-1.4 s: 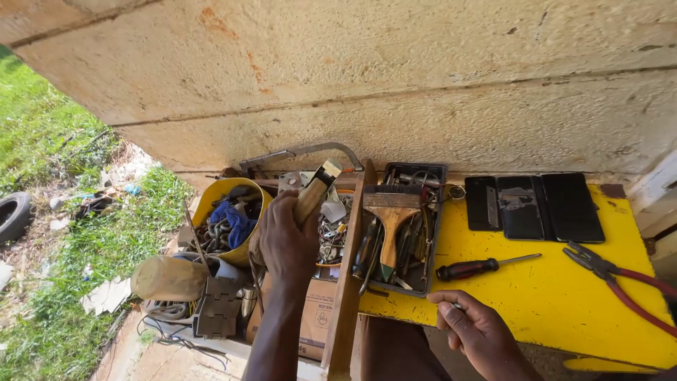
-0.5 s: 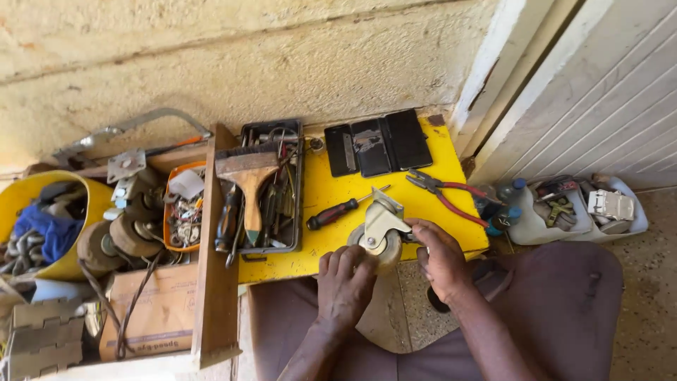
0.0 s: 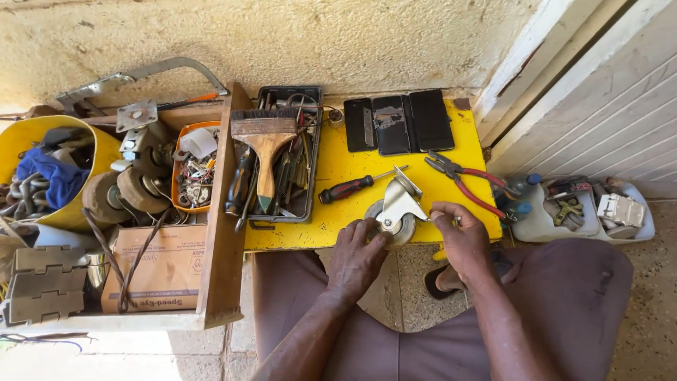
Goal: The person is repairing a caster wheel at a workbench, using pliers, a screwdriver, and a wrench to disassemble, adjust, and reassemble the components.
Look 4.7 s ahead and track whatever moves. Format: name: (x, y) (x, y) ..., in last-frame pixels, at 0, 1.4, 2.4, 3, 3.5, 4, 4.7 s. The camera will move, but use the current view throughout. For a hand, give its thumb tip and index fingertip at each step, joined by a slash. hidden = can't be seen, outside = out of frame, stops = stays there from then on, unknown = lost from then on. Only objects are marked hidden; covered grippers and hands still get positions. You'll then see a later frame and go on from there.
caster wheel with white metal bracket: (396, 212) (402, 214) (382, 219) stops
wide wooden paintbrush: (264, 145) (264, 145) (264, 145) (264, 145) (266, 134) (136, 205) (175, 250)
left hand: (385, 242)/(389, 239) (391, 224)/(394, 217) (338, 229)/(341, 220) (279, 222)/(277, 212) (275, 168)/(266, 161) (158, 259)/(137, 240) (178, 286)/(165, 268)
right hand: (434, 217)/(433, 205) (450, 214)/(443, 203) (396, 191)/(396, 180) (312, 198)/(305, 190) (337, 246)/(332, 233) (378, 220)/(373, 204) (401, 205)/(395, 195)

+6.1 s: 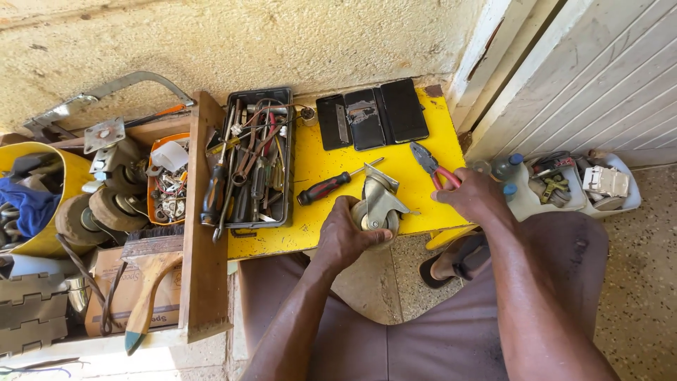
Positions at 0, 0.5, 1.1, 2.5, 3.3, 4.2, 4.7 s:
caster wheel with white metal bracket: (378, 206) (365, 208) (361, 205) (362, 212) (359, 200) (365, 213) (367, 213)
red-handled pliers: (437, 171) (435, 181) (361, 249) (374, 248) (396, 245) stops
left hand: (392, 239)/(359, 206) (349, 202)/(353, 203) (339, 204)/(349, 215) (328, 211)/(355, 209) (371, 217)/(355, 200) (385, 236)/(360, 194) (384, 238)/(360, 196)
right hand: (435, 198)/(446, 190) (444, 200)/(429, 204) (384, 267)/(363, 280) (404, 256)/(394, 296) (375, 288)/(397, 255) (390, 282)/(388, 285) (391, 280)/(387, 281)

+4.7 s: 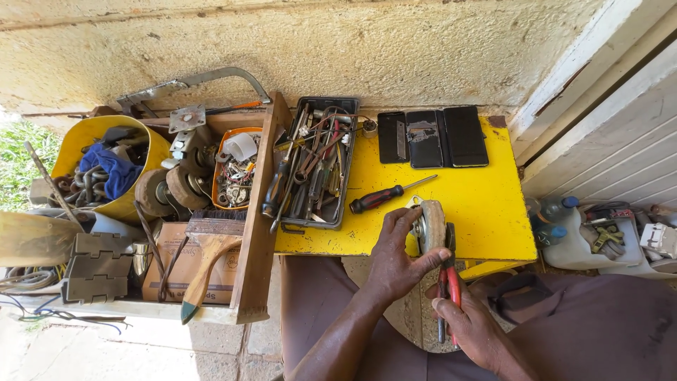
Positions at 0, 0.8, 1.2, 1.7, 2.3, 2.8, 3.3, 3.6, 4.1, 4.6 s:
red-handled pliers: (450, 267) (450, 262) (453, 264) (454, 264) (453, 263) (454, 262) (481, 250) (486, 222) (475, 211) (475, 210)
small thin metal wrench: (441, 320) (438, 319) (440, 320) (440, 319) (440, 320) (442, 318) (478, 308) hidden hidden hidden
long screwdriver with black and orange handle: (278, 182) (278, 182) (278, 182) (278, 182) (278, 182) (278, 182) (278, 182) (278, 182) (278, 182) (287, 172)
left hand: (446, 253)/(422, 209) (436, 256)/(416, 217) (434, 261)/(415, 219) (441, 260)/(421, 222) (439, 260)/(417, 220) (436, 255)/(418, 223) (405, 242)/(400, 226) (358, 228)/(355, 210) (280, 185)/(270, 180) (290, 190)/(284, 200)
right hand: (438, 297)/(431, 298) (440, 293)/(429, 285) (441, 294)/(439, 273) (441, 295)/(429, 286) (441, 294)/(430, 292) (442, 294)/(430, 285) (469, 278)/(463, 270) (477, 253)/(501, 220) (476, 237)/(490, 206) (476, 233)/(491, 207)

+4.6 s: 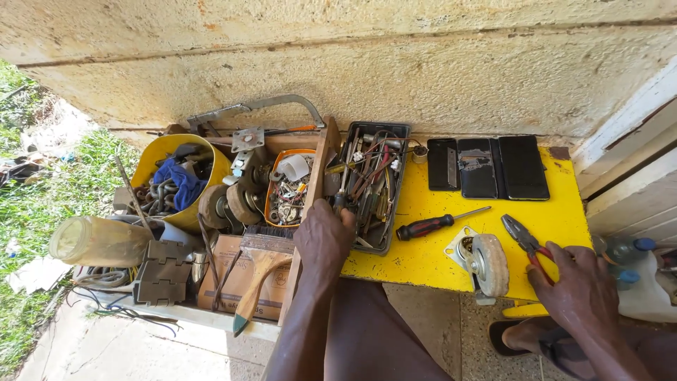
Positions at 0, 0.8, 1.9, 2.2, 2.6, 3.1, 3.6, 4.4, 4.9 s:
long screwdriver with black and orange handle: (342, 196) (449, 243) (440, 273) (434, 275) (527, 249) (524, 247) (491, 258) (494, 250) (416, 155)
rusty spring calipers: (370, 175) (370, 175) (370, 175) (370, 175) (368, 182) (345, 203) (350, 176) (380, 192) (375, 196)
wire with white bulb sockets: (392, 155) (392, 155) (392, 155) (392, 155) (392, 155) (383, 168) (373, 140) (409, 164) (409, 158)
slim yellow utility knife: (342, 167) (342, 167) (342, 167) (342, 167) (342, 178) hidden hidden (346, 200) (340, 202)
left hand: (340, 212)/(333, 221) (444, 289)/(442, 258) (359, 218)/(357, 194) (362, 224)/(353, 198) (357, 217)/(352, 196) (331, 252)/(333, 227) (341, 208)/(341, 189) (371, 227)/(375, 208) (364, 242)/(366, 218)
right hand: (532, 271)/(550, 244) (449, 250)/(438, 238) (431, 282)/(424, 262) (427, 284)/(420, 263) (508, 262)/(502, 234) (505, 260)/(501, 235) (479, 274)/(475, 245) (481, 264)/(471, 244) (413, 164)/(408, 139)

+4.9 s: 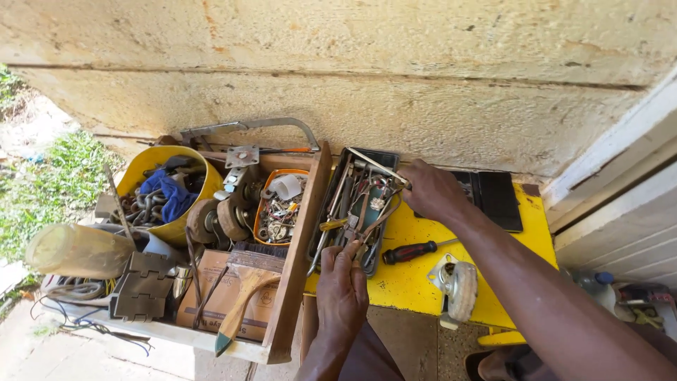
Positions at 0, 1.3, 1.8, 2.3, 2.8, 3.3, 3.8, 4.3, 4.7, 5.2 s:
long screwdriver with black and orange handle: (407, 184) (543, 202) (446, 155) (294, 199) (437, 258) (429, 277) (386, 241) (390, 243) (407, 255) (427, 266)
rusty spring calipers: (368, 220) (362, 219) (359, 216) (359, 219) (360, 221) (389, 233) (368, 222) (372, 233) (397, 233) (417, 238)
wire with white bulb sockets: (398, 185) (537, 232) (407, 168) (265, 216) (271, 215) stops
flat teal scraper piece: (376, 206) (376, 206) (376, 206) (376, 206) (376, 206) (376, 206) (376, 206) (376, 206) (366, 205) (359, 202)
left hand: (356, 264)/(358, 241) (352, 264)/(353, 238) (357, 258)/(357, 242) (351, 265)/(351, 250) (355, 254)/(355, 233) (388, 268)/(378, 249) (362, 266)/(358, 242) (350, 256)/(357, 242) (354, 232)/(366, 221) (351, 218)/(356, 220)
right hand: (403, 192)/(399, 168) (522, 203)/(526, 199) (416, 163)/(423, 159) (277, 206)/(280, 195) (411, 259)/(408, 251) (408, 269)/(405, 257) (363, 241)/(374, 228) (370, 241)/(387, 233) (393, 253)/(399, 236) (408, 266)/(404, 263)

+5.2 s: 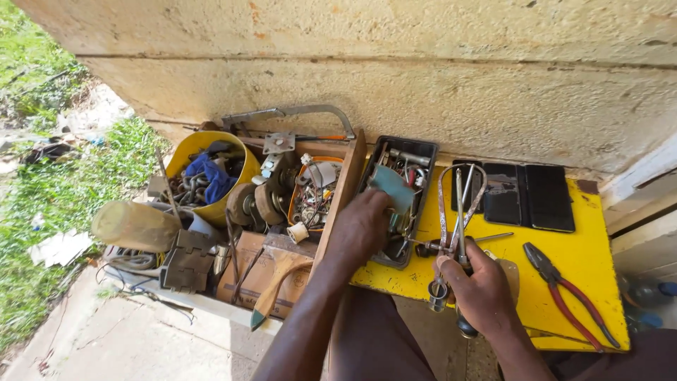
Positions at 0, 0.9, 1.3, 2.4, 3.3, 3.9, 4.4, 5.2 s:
long screwdriver with black and orange handle: (462, 260) (446, 266) (456, 264) (450, 260) (437, 268) (443, 273) (451, 269) (427, 258)
rusty spring calipers: (453, 231) (434, 238) (446, 234) (439, 231) (428, 241) (432, 243) (443, 242) (423, 233)
flat teal scraper piece: (392, 190) (303, 202) stops
left hand: (384, 207)/(389, 209) (371, 217)/(375, 215) (403, 235)/(379, 223) (376, 214)/(376, 199) (350, 222)/(356, 227) (356, 226)/(361, 224) (373, 243)/(366, 221) (387, 286)/(361, 239)
right hand: (442, 259)/(438, 255) (424, 264)/(450, 244) (437, 260)/(434, 249) (431, 257)/(427, 259) (419, 265)/(440, 248) (424, 269)/(441, 248) (437, 265)/(455, 251) (414, 256)/(424, 249)

